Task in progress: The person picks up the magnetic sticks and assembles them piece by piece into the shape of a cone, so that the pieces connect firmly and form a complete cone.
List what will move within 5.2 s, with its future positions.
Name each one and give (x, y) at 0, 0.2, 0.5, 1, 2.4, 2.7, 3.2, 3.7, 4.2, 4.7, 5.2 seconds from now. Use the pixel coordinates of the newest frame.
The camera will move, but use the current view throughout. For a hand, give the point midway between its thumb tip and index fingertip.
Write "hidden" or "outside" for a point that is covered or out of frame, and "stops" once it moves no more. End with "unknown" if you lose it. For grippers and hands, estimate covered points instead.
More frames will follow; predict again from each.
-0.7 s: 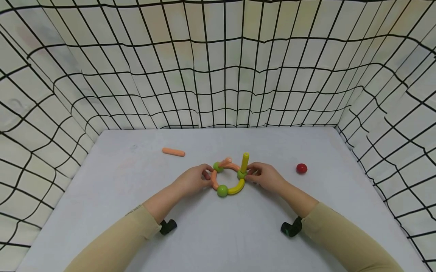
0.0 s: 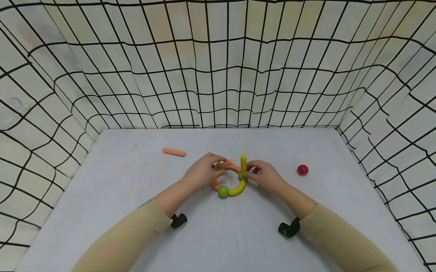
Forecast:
left hand: (219, 167) (219, 166) (220, 165) (219, 163) (203, 177) (205, 178) (206, 177) (201, 171) (186, 156) (175, 153) (170, 152)

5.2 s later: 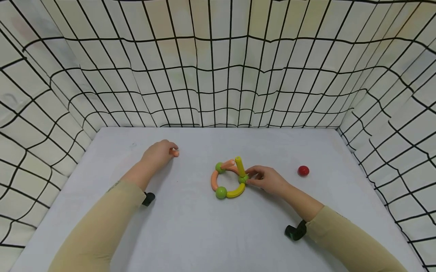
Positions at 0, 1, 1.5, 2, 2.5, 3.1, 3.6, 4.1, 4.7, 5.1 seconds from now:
straight orange magnetic stick: (173, 152) (186, 162) (199, 170) (214, 175) (222, 179) (225, 179) stops
left hand: (170, 152) (183, 161) (197, 168) (211, 171) (217, 174) (218, 179) (219, 179) (217, 180) (207, 180) (208, 179)

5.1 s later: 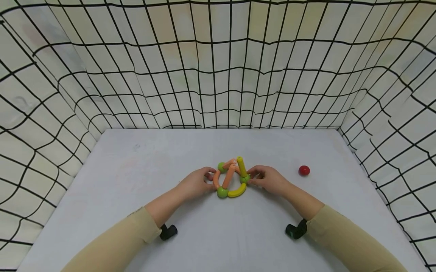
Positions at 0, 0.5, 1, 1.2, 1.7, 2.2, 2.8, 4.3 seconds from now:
red magnetic ball: (304, 171) (304, 171) (304, 171) (304, 171) (304, 171) (304, 171) (304, 171) (255, 152)
right hand: (239, 178) (239, 179) (246, 175) (254, 172) (276, 163) (293, 162) (292, 168) (245, 152)

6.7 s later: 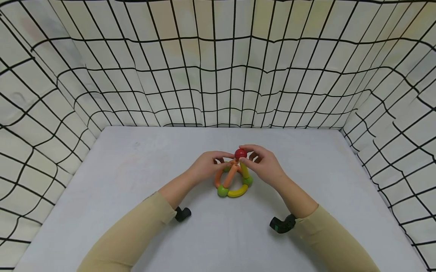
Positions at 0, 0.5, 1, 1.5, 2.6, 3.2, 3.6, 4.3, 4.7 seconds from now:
left hand: (225, 161) (226, 161) (225, 160) (224, 159) (224, 168) (225, 169) (223, 169) (219, 169) (219, 169)
right hand: (231, 154) (231, 153) (229, 154) (228, 154) (228, 154) (228, 154) (228, 155) (224, 160) (224, 159)

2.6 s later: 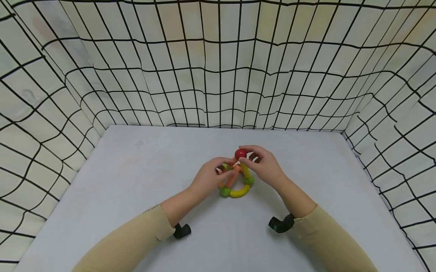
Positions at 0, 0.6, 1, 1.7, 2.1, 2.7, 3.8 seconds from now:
left hand: (227, 168) (227, 169) (226, 169) (222, 169) (222, 168) (217, 167) (208, 181)
right hand: (231, 154) (231, 154) (230, 155) (227, 159) (227, 159) (234, 160) (246, 176)

